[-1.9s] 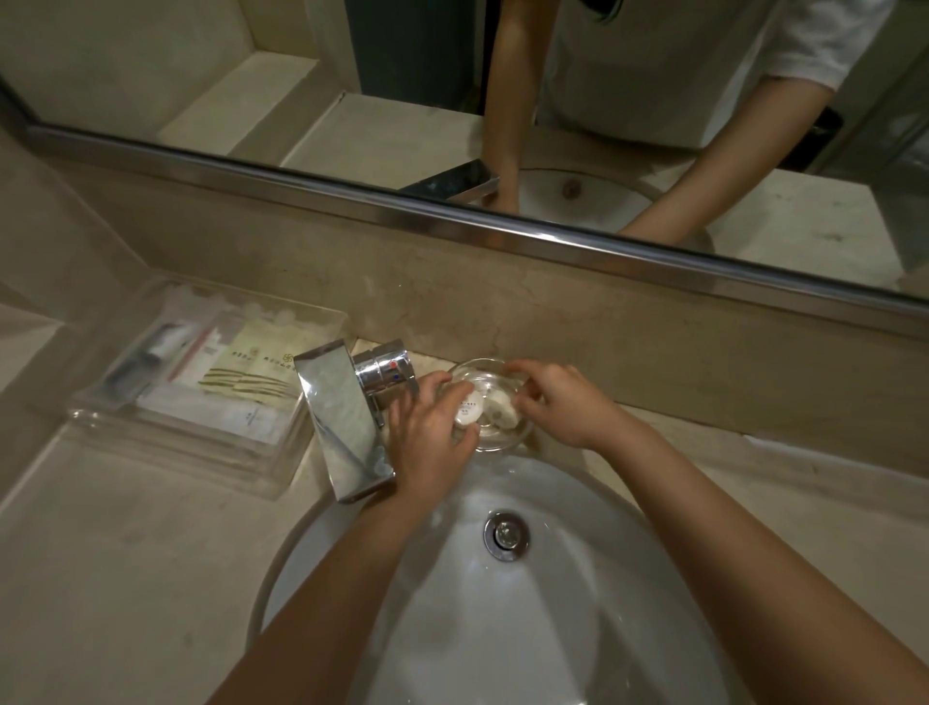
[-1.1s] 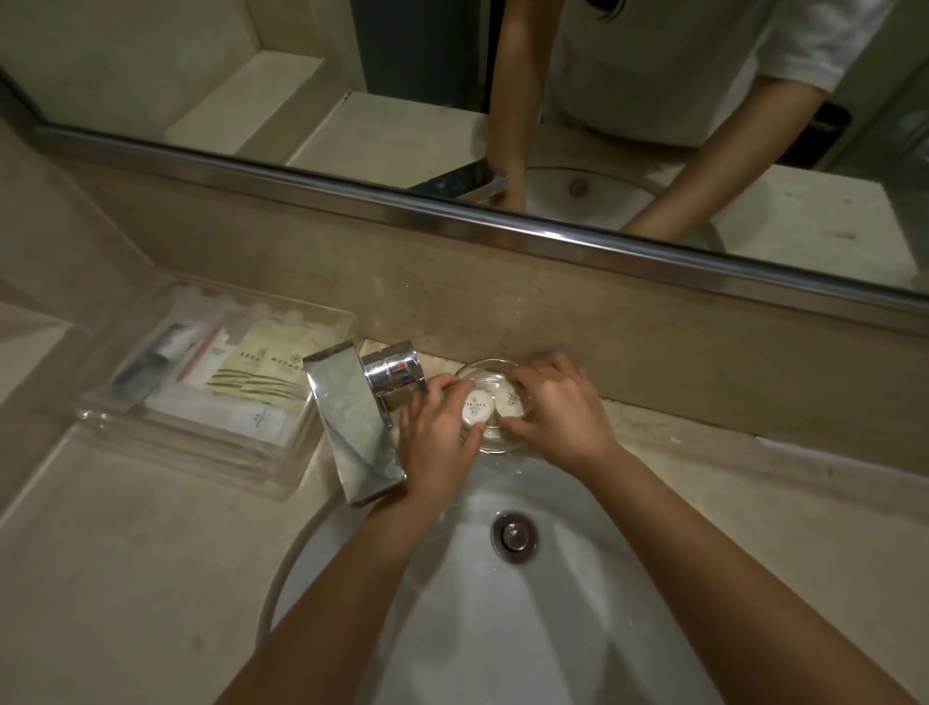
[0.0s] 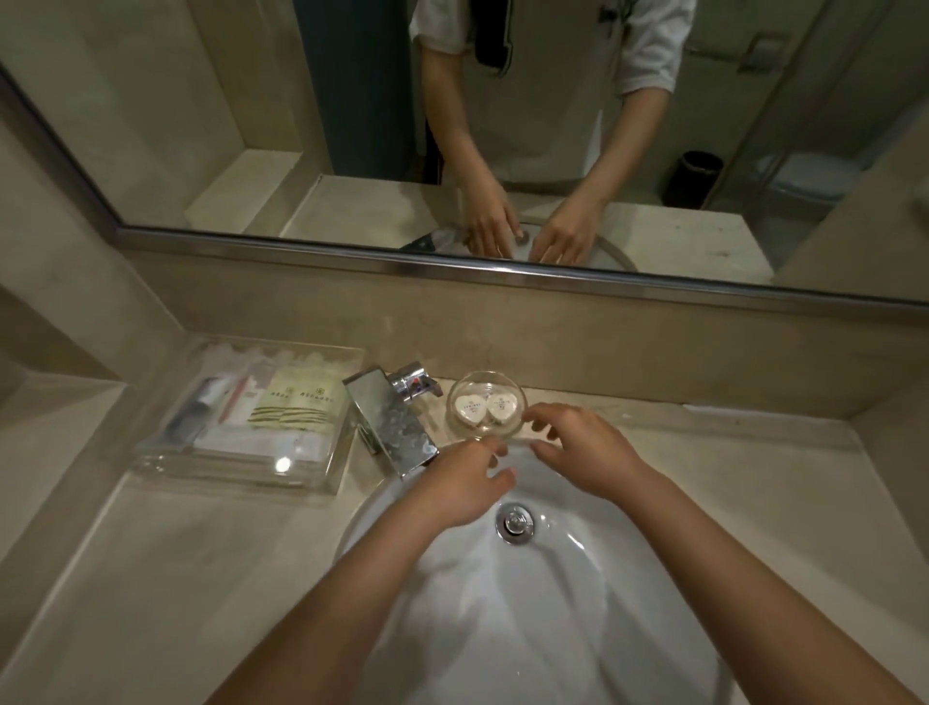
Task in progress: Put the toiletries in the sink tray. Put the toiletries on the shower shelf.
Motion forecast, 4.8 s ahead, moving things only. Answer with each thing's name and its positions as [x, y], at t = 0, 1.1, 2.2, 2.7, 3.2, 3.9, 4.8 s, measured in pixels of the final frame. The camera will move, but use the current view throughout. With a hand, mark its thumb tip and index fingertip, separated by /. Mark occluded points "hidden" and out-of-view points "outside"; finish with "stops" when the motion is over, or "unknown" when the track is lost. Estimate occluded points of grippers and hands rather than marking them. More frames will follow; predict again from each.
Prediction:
right hand: [529, 437]/[517, 410] outside unknown

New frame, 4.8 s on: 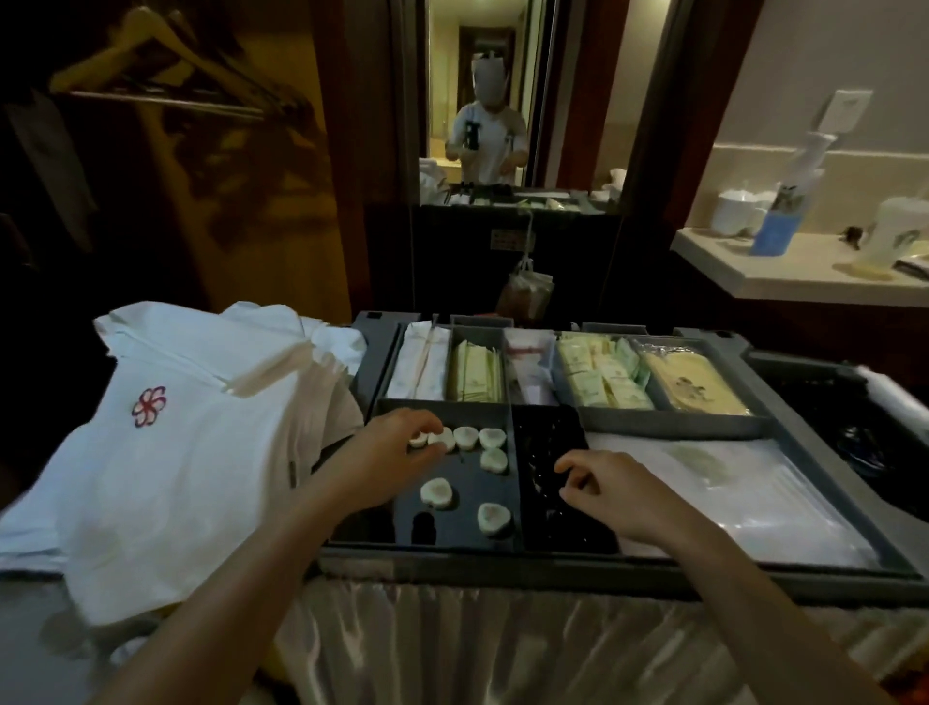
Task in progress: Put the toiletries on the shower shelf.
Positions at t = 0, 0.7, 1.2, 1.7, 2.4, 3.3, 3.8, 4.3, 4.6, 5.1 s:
small dark bottle with pale blue label: hidden hidden [548, 414] [522, 418] [394, 464] hidden hidden hidden hidden hidden
small dark bottle with beige label: [424, 529] [424, 529] [424, 529] [423, 531] [297, 584] hidden hidden hidden hidden hidden
left hand: [443, 441]/[445, 422] [454, 435]/[461, 427] [459, 445]/[463, 429] [440, 522]/[430, 490] [291, 574]/[276, 547] unknown
right hand: [557, 487]/[548, 463] [539, 424]/[535, 407] [534, 403]/[551, 401] [507, 403]/[517, 399] [377, 459]/[389, 446] unknown

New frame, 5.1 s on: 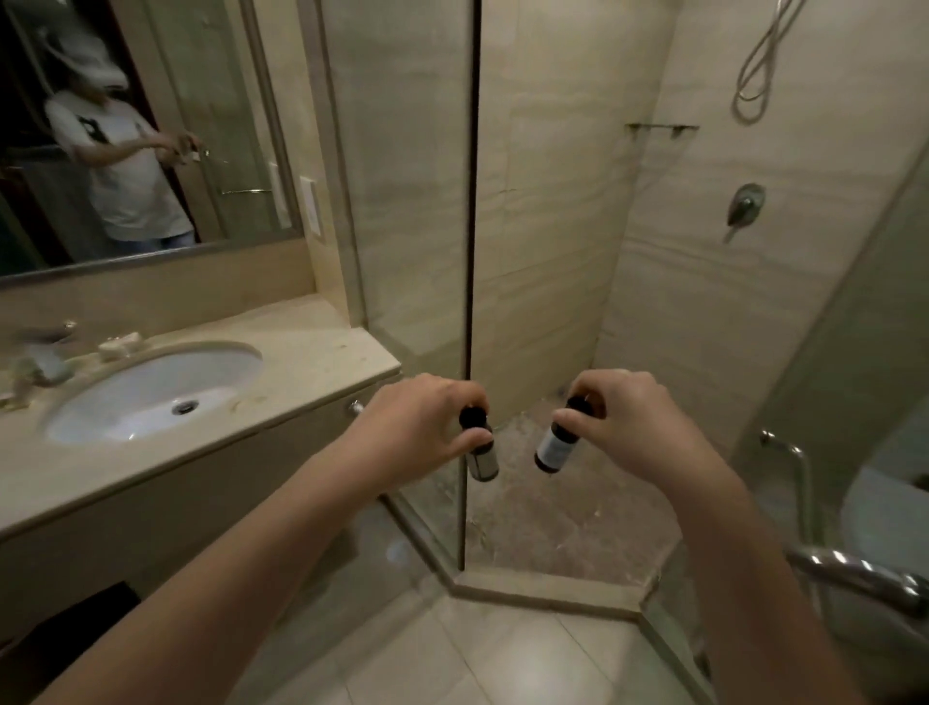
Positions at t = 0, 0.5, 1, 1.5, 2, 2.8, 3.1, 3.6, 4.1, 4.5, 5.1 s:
small dark bottle with pale blue label: [560, 439] [603, 340] [641, 299] [697, 270] [702, 222] [686, 161] [682, 141] [679, 102] [670, 115] stops
small dark bottle with beige label: [479, 446] [554, 322] [592, 276] [644, 250] [661, 216] [644, 163] [646, 144] [662, 103] [661, 115] stops
left hand: [495, 433]/[486, 416] [566, 312]/[564, 305] [604, 265]/[604, 263] [654, 241]/[653, 239] [669, 205]/[669, 205] [649, 156]/[649, 156] [651, 137]/[651, 136] [667, 94]/[668, 93] [666, 107]/[669, 104] stops
right hand: [551, 407]/[573, 413] [598, 310]/[611, 318] [637, 268]/[648, 274] [694, 243]/[703, 249] [699, 199]/[708, 203] [683, 146]/[688, 148] [681, 130]/[685, 130] [677, 93]/[680, 94] [665, 105]/[668, 106] stops

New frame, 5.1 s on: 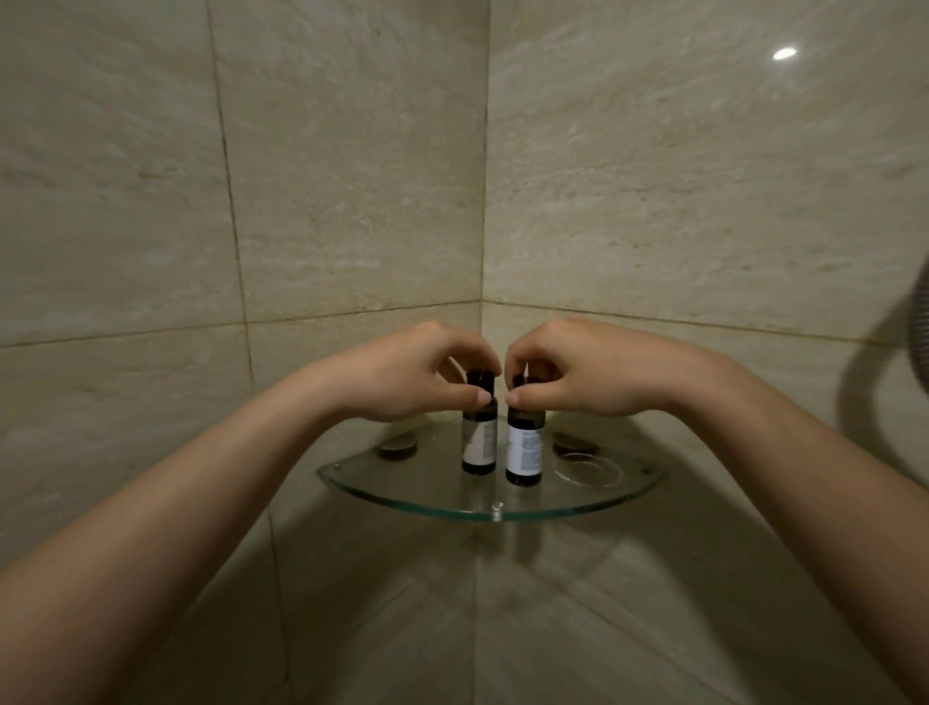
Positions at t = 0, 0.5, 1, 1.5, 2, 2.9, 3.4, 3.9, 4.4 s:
left hand: [494, 393]/[507, 371] [493, 390]/[498, 378] [490, 390]/[483, 378] [498, 385]/[486, 369] [424, 412]/[430, 389] unknown
right hand: [497, 396]/[506, 395] [487, 385]/[524, 381] [482, 382]/[500, 382] [491, 368]/[501, 368] [451, 349]/[448, 353] unknown

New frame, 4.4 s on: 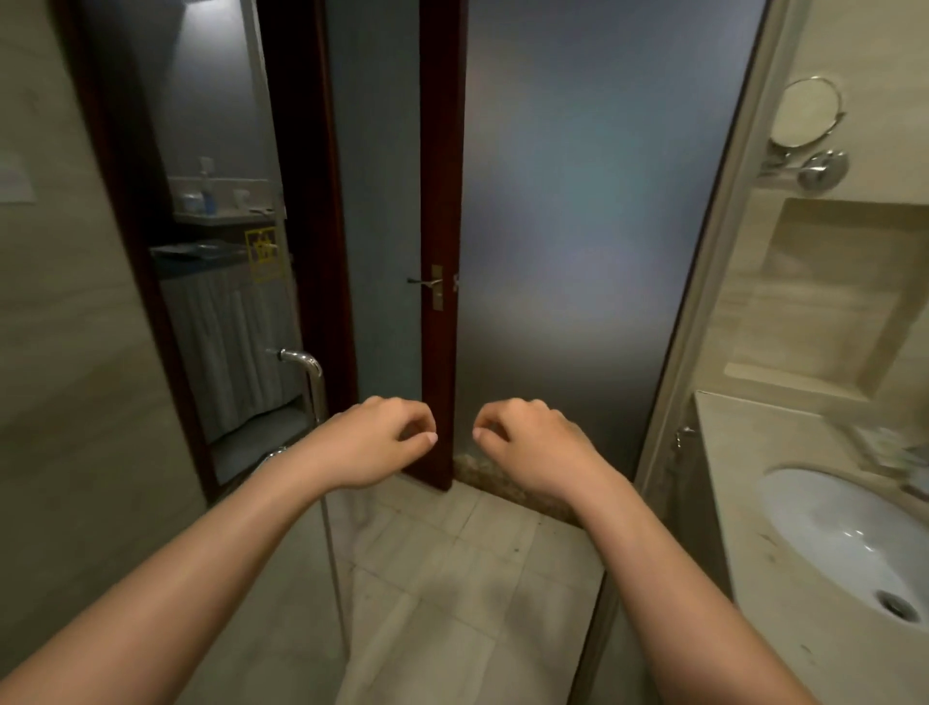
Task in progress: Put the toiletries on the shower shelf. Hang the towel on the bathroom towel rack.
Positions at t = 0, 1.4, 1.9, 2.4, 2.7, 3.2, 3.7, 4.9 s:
white towel with red flower logo: hidden [81, 262] [81, 262] [81, 262] [81, 262] [81, 262] [81, 262] [58, 273]
left hand: [439, 436]/[441, 443] [421, 267]/[419, 271] [352, 256]/[353, 260] [274, 240]/[276, 244] [246, 241]/[248, 244] [210, 233]/[210, 234] [132, 230]/[135, 229] [40, 237]/[27, 241]
right hand: [472, 422]/[469, 430] [433, 260]/[429, 264] [368, 255]/[366, 258] [294, 237]/[290, 240] [266, 235]/[262, 238] [223, 227]/[220, 230] [160, 225]/[156, 228] [68, 241]/[49, 237]

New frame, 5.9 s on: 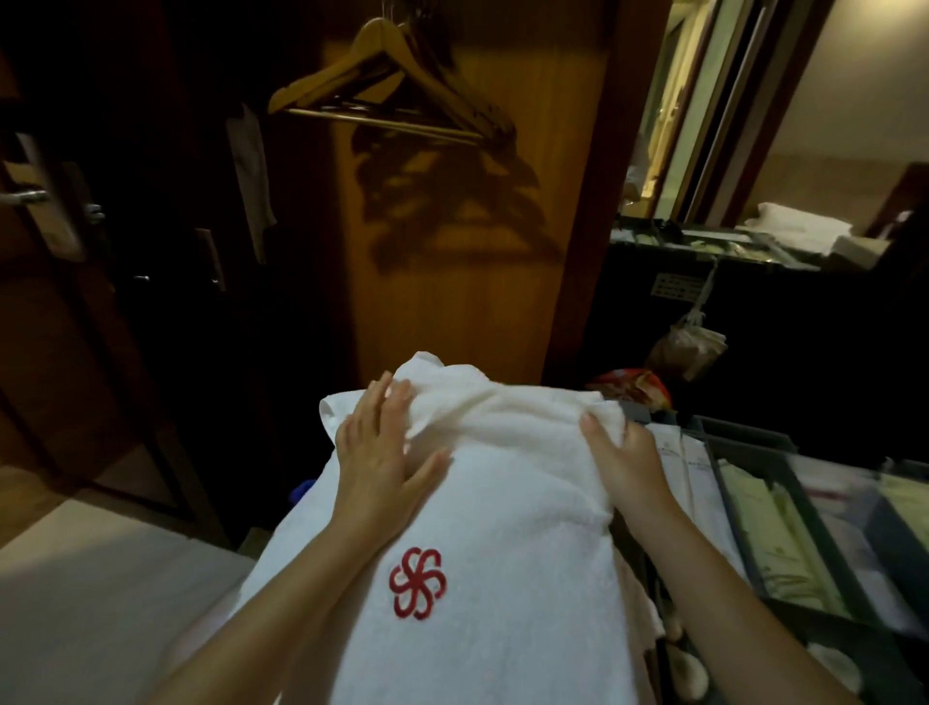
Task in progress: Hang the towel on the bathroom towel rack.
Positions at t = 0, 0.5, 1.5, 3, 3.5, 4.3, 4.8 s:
white towel with red flower logo: [479, 545] [484, 542] [471, 546] [494, 473] [469, 463] outside hidden
left hand: [449, 445]/[410, 384] [436, 390]/[411, 381] [461, 408]/[458, 381] [424, 319]/[416, 331] [361, 286]/[356, 291] unknown
right hand: [582, 408]/[581, 418] [531, 415]/[530, 400] [510, 419]/[515, 423] [587, 341]/[626, 371] [573, 311]/[628, 338] unknown

